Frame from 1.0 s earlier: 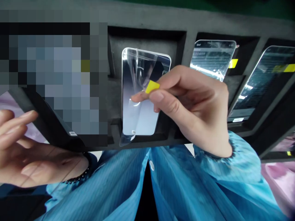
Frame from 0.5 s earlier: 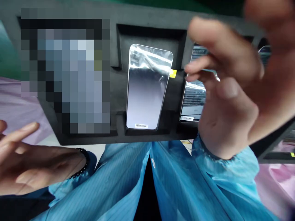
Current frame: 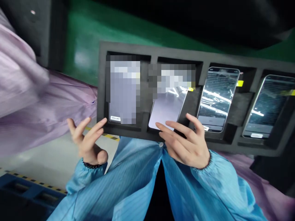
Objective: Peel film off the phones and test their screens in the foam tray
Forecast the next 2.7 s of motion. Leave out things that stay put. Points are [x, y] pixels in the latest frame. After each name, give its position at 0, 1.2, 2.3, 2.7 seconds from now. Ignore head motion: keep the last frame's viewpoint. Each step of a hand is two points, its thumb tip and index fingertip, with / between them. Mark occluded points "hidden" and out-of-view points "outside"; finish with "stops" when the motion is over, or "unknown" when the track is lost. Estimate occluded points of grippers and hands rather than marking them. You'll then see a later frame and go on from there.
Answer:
left hand: [102, 153]/[102, 128] [108, 149]/[100, 131] [109, 152]/[104, 132] [123, 142]/[123, 104]
right hand: [164, 137]/[158, 140] [176, 140]/[164, 138] [177, 138]/[166, 139] [184, 131]/[175, 130]

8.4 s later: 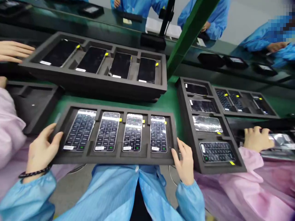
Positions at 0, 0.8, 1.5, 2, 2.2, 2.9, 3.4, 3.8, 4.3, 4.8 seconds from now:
black foam tray with four slots: [120, 135] [116, 129] stops
right hand: [176, 149]/[177, 138] [165, 133]/[163, 123] [163, 148]/[157, 140] [156, 155]/[149, 148] [156, 156]/[149, 148] [154, 157]/[150, 142] [154, 157]/[152, 142] [155, 157]/[149, 143] [156, 157]/[150, 147] [156, 158]/[149, 150]

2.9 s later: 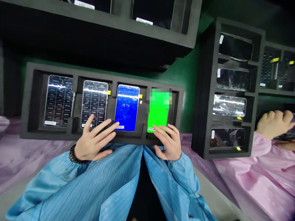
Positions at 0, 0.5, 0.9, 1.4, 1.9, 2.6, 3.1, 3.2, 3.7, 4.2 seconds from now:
smartphone: [159, 111] [159, 111] [159, 111] [159, 111] [159, 111] [163, 114] [163, 116] [164, 116] [155, 121] [149, 127]
clear film with yellow tab: [159, 111] [159, 111] [159, 111] [159, 111] [159, 111] [163, 114] [163, 116] [164, 116] [157, 122] [155, 132]
left hand: [112, 149]/[116, 133] [112, 149]/[117, 134] [113, 149]/[119, 132] [112, 149]/[119, 131] [108, 148]/[115, 131] [155, 126]/[155, 105] [168, 124]/[158, 100] [170, 126]/[164, 105] [147, 116]/[170, 121] [129, 121]/[151, 125]
right hand: [156, 144]/[152, 130] [156, 145]/[154, 131] [156, 145]/[150, 131] [158, 145]/[151, 135] [158, 147]/[150, 137] [179, 103]/[179, 92] [191, 105]/[194, 94] [190, 105]/[195, 94] [174, 115]/[194, 114] [190, 153]/[178, 158]

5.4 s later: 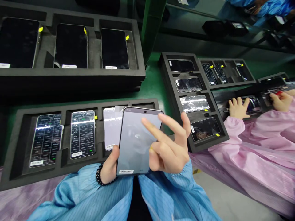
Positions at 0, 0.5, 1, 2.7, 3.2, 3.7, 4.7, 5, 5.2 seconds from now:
smartphone: [138, 141] [139, 142] hidden [143, 135] [144, 138] [146, 139] [147, 125] stops
smartphone: [113, 128] [113, 128] [113, 128] [113, 128] [113, 128] [113, 128] [103, 125] [106, 143] [111, 149]
clear film with yellow tab: [137, 144] [136, 146] [143, 145] [136, 138] [141, 152] [147, 143] [147, 125] stops
clear film with yellow tab: [113, 128] [113, 128] [113, 128] [113, 128] [113, 128] [113, 128] [102, 125] [107, 137] [111, 149]
right hand: [149, 147]/[153, 157] [153, 154]/[155, 163] [150, 132]/[148, 143] [153, 121]/[143, 126] outside/[143, 211] [176, 193]/[156, 180] [155, 127]/[153, 118] [150, 126]/[147, 118] [143, 124]/[139, 116]

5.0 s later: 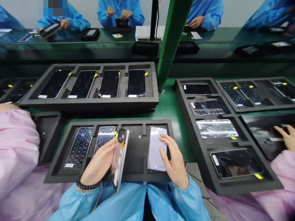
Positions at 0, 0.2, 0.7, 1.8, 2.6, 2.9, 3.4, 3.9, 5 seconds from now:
smartphone: [119, 160] [122, 168] [129, 173] hidden [146, 172] [148, 171] [146, 170] [146, 170] [144, 167]
clear film with yellow tab: [120, 154] [122, 168] [129, 173] [129, 188] [128, 161] [125, 152] [121, 141] [119, 144] [119, 139]
left hand: [116, 142]/[122, 136] [116, 138]/[144, 144] [121, 157]/[145, 177] unknown
right hand: [161, 149]/[159, 140] [154, 146]/[151, 138] [146, 154]/[152, 165] outside [149, 135]/[146, 146] [156, 133]/[148, 143] [144, 158]/[142, 134] [142, 170]/[137, 135] [146, 162]/[134, 136]

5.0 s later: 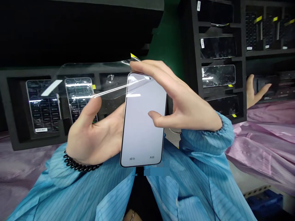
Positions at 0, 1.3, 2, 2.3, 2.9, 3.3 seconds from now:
smartphone: [144, 120] [134, 108] [122, 99] [120, 101] [121, 98] [122, 98]
clear film with yellow tab: [94, 81] [112, 110] [116, 109] [114, 114] [108, 120] [100, 135]
left hand: [105, 89]/[146, 94] [109, 89]/[135, 91] [109, 94]/[118, 86] [88, 95]/[117, 88] [88, 88]/[118, 83] [88, 87]/[119, 83]
right hand: [147, 113]/[125, 75] [190, 46]/[173, 80] [151, 103]/[149, 105] [132, 94]/[138, 104] [125, 114]/[134, 119] [113, 126]/[130, 121]

